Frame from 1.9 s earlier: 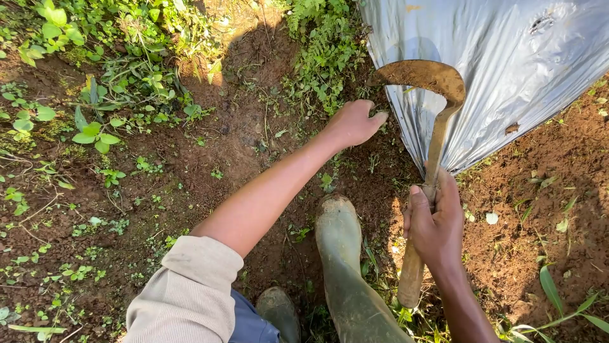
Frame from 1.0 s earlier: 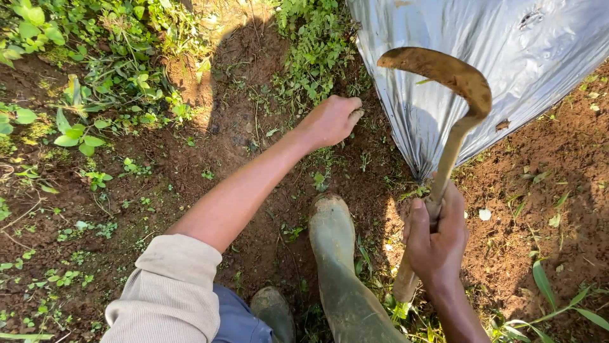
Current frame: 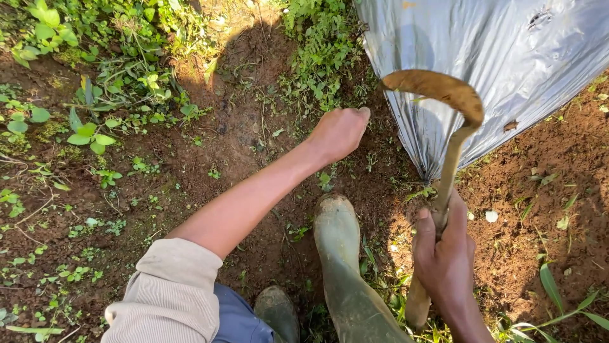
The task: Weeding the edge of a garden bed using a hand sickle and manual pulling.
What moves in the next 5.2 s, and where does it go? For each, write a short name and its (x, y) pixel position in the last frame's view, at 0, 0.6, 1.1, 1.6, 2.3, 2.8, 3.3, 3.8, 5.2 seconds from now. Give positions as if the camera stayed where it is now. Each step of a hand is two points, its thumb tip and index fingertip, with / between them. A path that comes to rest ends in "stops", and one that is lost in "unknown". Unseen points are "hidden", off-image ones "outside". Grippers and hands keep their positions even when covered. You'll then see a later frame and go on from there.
hand sickle with wooden handle: (451, 160) (440, 167) (421, 111) (449, 90) (400, 86) (409, 84) (406, 90) (396, 64) (366, 96)
bunch of small green weeds: (319, 78) (319, 78) (319, 78) (315, 62) (312, 50) (314, 49) (330, 70) (326, 57) (328, 83)
left hand: (355, 119)/(365, 117) (311, 123)/(316, 128) (334, 85)/(331, 60) (357, 46)/(343, 30) (350, 55)/(347, 56) (353, 53)/(351, 57) (322, 48)/(312, 56) (331, 70)/(319, 56) (323, 88)/(321, 91)
right hand: (424, 214)/(433, 194) (424, 223)/(428, 200) (400, 162)/(410, 136) (421, 145)/(435, 118) (391, 133)/(395, 102) (390, 139)/(400, 107) (389, 134)/(400, 109) (380, 117)/(391, 84) (359, 134)/(362, 107)

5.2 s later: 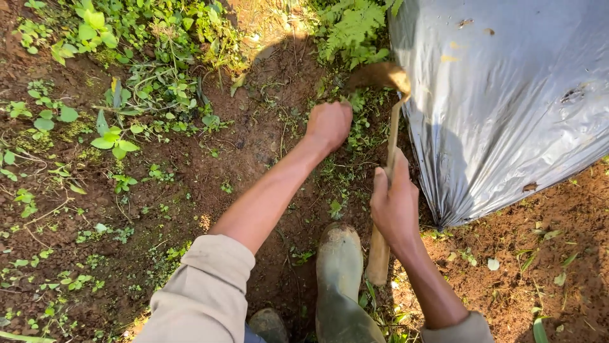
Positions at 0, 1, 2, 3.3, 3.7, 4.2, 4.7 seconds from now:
hand sickle with wooden handle: (393, 138) (412, 147) (426, 152) (410, 142) (409, 135) (402, 151) (421, 133)
left hand: (344, 117)/(341, 118) (352, 114)/(356, 95) (342, 111)/(345, 106) (343, 120)/(347, 116) (341, 123)/(343, 121) (347, 116)/(344, 111) (341, 118)/(337, 110)
right hand: (381, 174)/(387, 148) (393, 184)/(407, 159) (398, 199)/(418, 169) (388, 186)/(404, 157) (390, 176)/(402, 148) (386, 188)/(397, 163) (395, 173)/(417, 139)

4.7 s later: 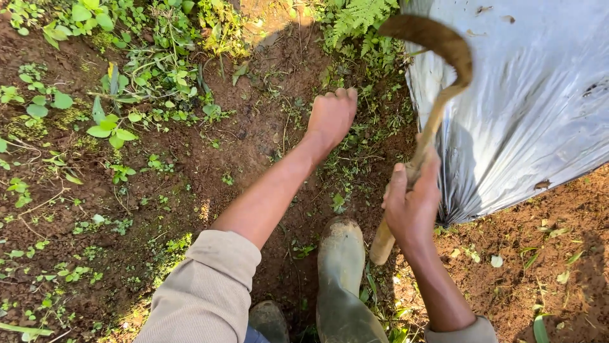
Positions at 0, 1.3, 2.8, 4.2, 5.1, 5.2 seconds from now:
hand sickle with wooden handle: (432, 126) (406, 150) (420, 150) (439, 152) (426, 132) (430, 134)
bunch of small green weeds: (350, 107) (351, 112) (347, 124) (299, 124) stops
left hand: (346, 109)/(343, 101) (341, 108)/(346, 102) (332, 118)/(346, 118) (364, 104)/(368, 105) (338, 92)/(337, 92) (341, 106)/(339, 103)
right hand: (403, 168)/(427, 132) (393, 189)/(402, 159) (397, 195)/(410, 165) (418, 195)/(433, 167) (403, 174)/(421, 141) (406, 178)/(424, 145)

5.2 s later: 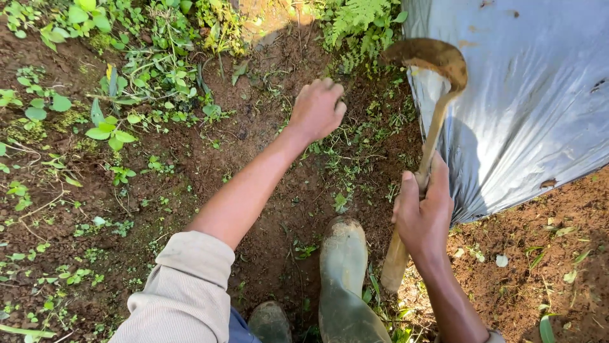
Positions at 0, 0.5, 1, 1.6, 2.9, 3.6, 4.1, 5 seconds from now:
hand sickle with wooden handle: (434, 131) (447, 148) (443, 152) (437, 156) (414, 164) (417, 158) (429, 161) (408, 162)
left hand: (343, 104)/(341, 101) (388, 112)/(370, 100) (356, 107)/(359, 103) (342, 148)/(353, 137) (350, 116)/(356, 113) (351, 114)/(354, 110) (344, 113)/(352, 107) (336, 115)/(340, 110)
right hand: (410, 177)/(428, 144) (420, 193)/(441, 163) (418, 198)/(437, 168) (414, 200)/(435, 172) (403, 202)/(413, 173) (408, 201)/(417, 170) (410, 207)/(415, 187) (399, 195)/(405, 169)

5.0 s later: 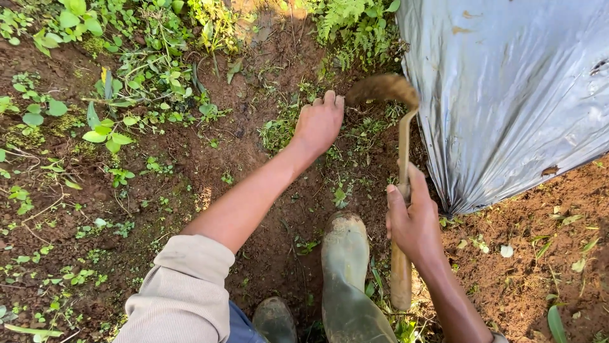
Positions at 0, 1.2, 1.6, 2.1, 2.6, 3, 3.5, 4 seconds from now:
hand sickle with wooden handle: (403, 154) (399, 168) (411, 163) (419, 156) (420, 162) (427, 152) (412, 152) (388, 153)
bunch of small green weeds: (282, 128) (282, 128) (282, 128) (292, 136) (292, 140) (291, 138) (266, 124) (266, 124)
left hand: (332, 110)/(336, 105) (333, 130)/(338, 127) (332, 129)/(337, 127) (325, 127)/(332, 125) (295, 113)/(290, 125) (280, 99)/(280, 87) (328, 118)/(312, 98) (318, 119)/(316, 121)
right hand: (395, 188)/(401, 161) (394, 202)/(394, 177) (406, 199)/(407, 173) (405, 196)/(410, 170) (407, 202)/(410, 178) (415, 196)/(422, 164) (403, 190)/(408, 162) (380, 187)/(382, 164)

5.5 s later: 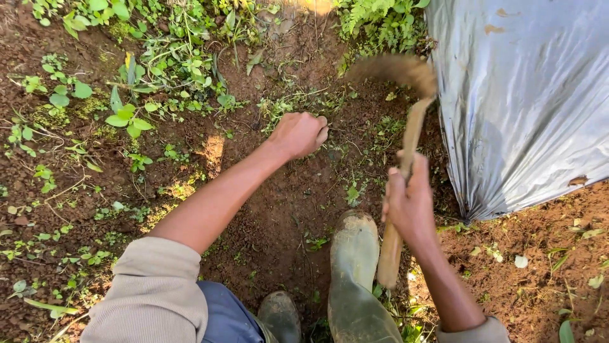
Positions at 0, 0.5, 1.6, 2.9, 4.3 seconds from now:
hand sickle with wooden handle: (411, 138) (433, 134) (412, 146) (408, 151) (426, 149)
left hand: (323, 131)/(317, 139) (352, 115)/(336, 88) (336, 112)/(333, 111) (337, 114)/(337, 111) (340, 116)/(322, 97)
right hand: (395, 171)/(394, 156) (416, 173)/(421, 152) (401, 179)/(404, 158) (396, 188)/(393, 170) (414, 189)/(418, 164)

